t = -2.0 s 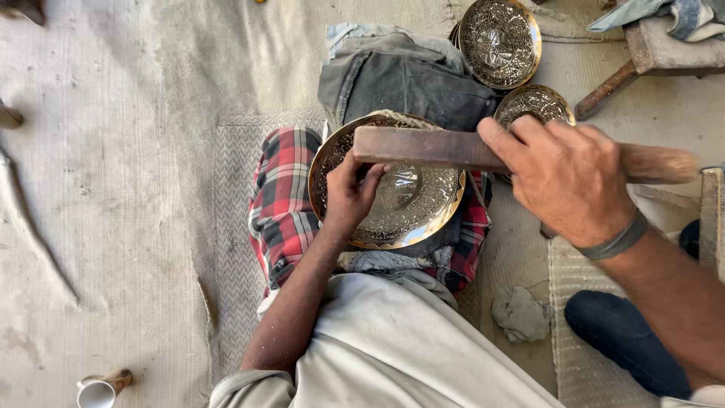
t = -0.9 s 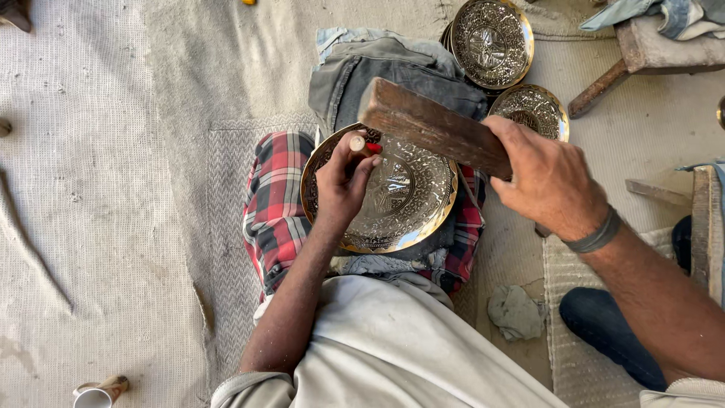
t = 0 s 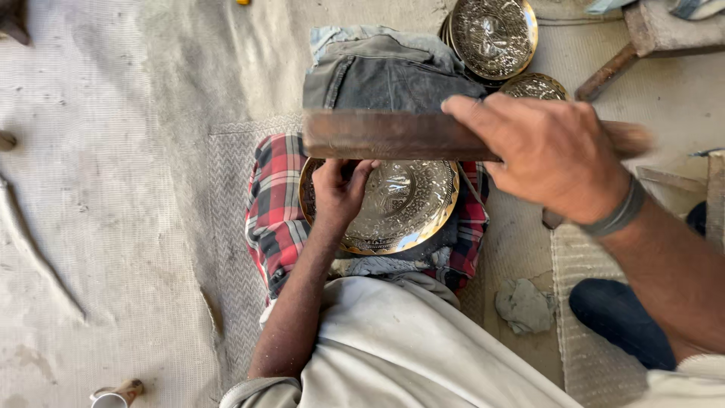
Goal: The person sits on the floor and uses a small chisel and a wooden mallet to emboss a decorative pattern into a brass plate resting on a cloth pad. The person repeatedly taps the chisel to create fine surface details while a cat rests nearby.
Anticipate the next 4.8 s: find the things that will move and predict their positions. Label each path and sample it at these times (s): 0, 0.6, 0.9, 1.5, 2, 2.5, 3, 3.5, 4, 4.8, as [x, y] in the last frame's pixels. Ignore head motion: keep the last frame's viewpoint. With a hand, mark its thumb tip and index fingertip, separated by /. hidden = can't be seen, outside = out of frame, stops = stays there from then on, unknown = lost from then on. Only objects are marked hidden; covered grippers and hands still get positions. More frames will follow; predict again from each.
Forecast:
wooden mallet bar: [476, 136] [483, 100] [487, 94] [519, 137] [510, 142] [510, 151] [485, 134] [509, 157] [499, 155] [492, 127]
left hand: [373, 157]/[362, 142] [376, 158]/[362, 136] [377, 158]/[363, 137] [381, 159]/[370, 140] [383, 159]/[371, 132] [382, 160]/[372, 129] [382, 158]/[369, 123] [383, 163]/[373, 128] [384, 163]/[373, 129] [382, 166]/[368, 134]
right hand: [486, 138]/[454, 97] [491, 142]/[484, 89] [497, 142]/[481, 95] [503, 149]/[491, 93] [505, 155]/[493, 98] [507, 163]/[491, 114] [505, 163]/[498, 106] [516, 171]/[500, 114] [510, 176]/[499, 118] [508, 161]/[498, 108]

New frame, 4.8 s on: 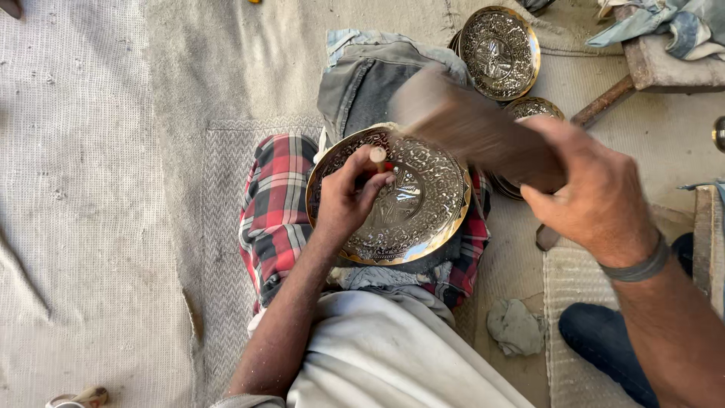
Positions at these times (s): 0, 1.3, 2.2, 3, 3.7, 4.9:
wooden mallet bar: [504, 145] [505, 165] [514, 149] [507, 151] [522, 145] [535, 190]
small orange-handled chisel: [378, 161] [394, 145] [399, 143] [390, 145] [390, 150] [317, 165]
left hand: [389, 178]/[377, 146] [395, 162]/[393, 126] [402, 165]/[395, 128] [397, 168]/[388, 134] [396, 167]/[390, 133] [333, 181]/[323, 161]
right hand: [516, 179]/[512, 128] [518, 201]/[532, 142] [537, 192]/[545, 129] [529, 180]/[537, 119] [535, 183]/[537, 120] [508, 218]/[540, 185]

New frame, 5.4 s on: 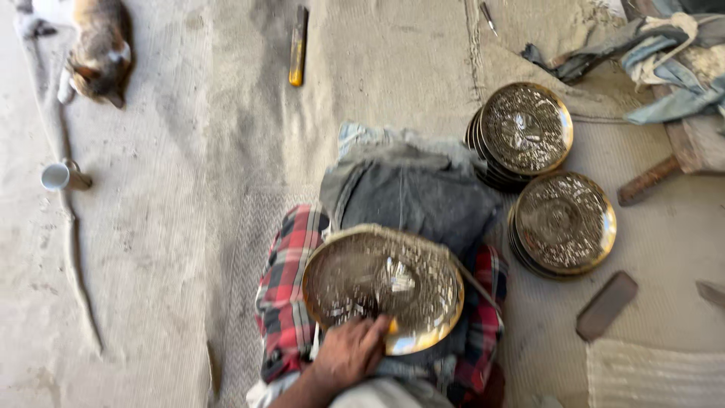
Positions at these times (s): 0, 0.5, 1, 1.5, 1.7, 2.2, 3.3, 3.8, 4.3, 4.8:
wooden mallet bar: hidden hidden hidden hidden hidden hidden [531, 303] [500, 257] [510, 231] [542, 222]
small orange-handled chisel: [390, 326] [388, 331] [387, 335] [383, 182] [415, 139] [388, 155] [411, 212] [416, 220] stops
large engraved brass plate: [383, 291] [382, 294] [381, 296] [406, 257] [417, 234] [405, 237] stops
left hand: [380, 345]/[384, 315] [371, 361]/[376, 336] [378, 350]/[383, 327] [376, 190]/[381, 167] [404, 159]/[407, 137] [375, 175]/[380, 148] [412, 234]/[416, 197] [413, 237]/[423, 204] stops
right hand: [477, 339]/[499, 329] [483, 337]/[500, 329] [486, 336]/[499, 330] [502, 255]/[502, 245] [494, 275]/[492, 262] [497, 276]/[494, 252] [505, 316]/[516, 291] [508, 273]/[525, 236] [525, 251]/[539, 209] [535, 262]/[551, 211]

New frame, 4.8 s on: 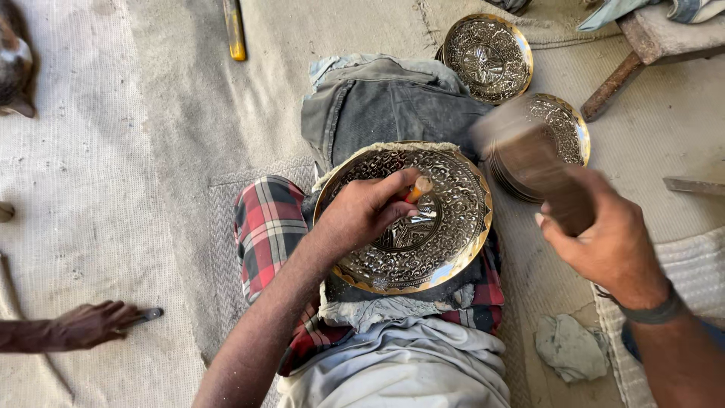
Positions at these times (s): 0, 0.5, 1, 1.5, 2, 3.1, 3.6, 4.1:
wooden mallet bar: [549, 179] [528, 188] [537, 185] [529, 215] [542, 182] [570, 173] [529, 193] [579, 177]
right hand: [546, 223]/[559, 166] [537, 220]/[555, 175] [539, 228]/[551, 174] [542, 238]/[553, 186] [543, 215]/[565, 172] [540, 221]/[559, 191] [545, 225]/[556, 183] [535, 221]/[554, 179]

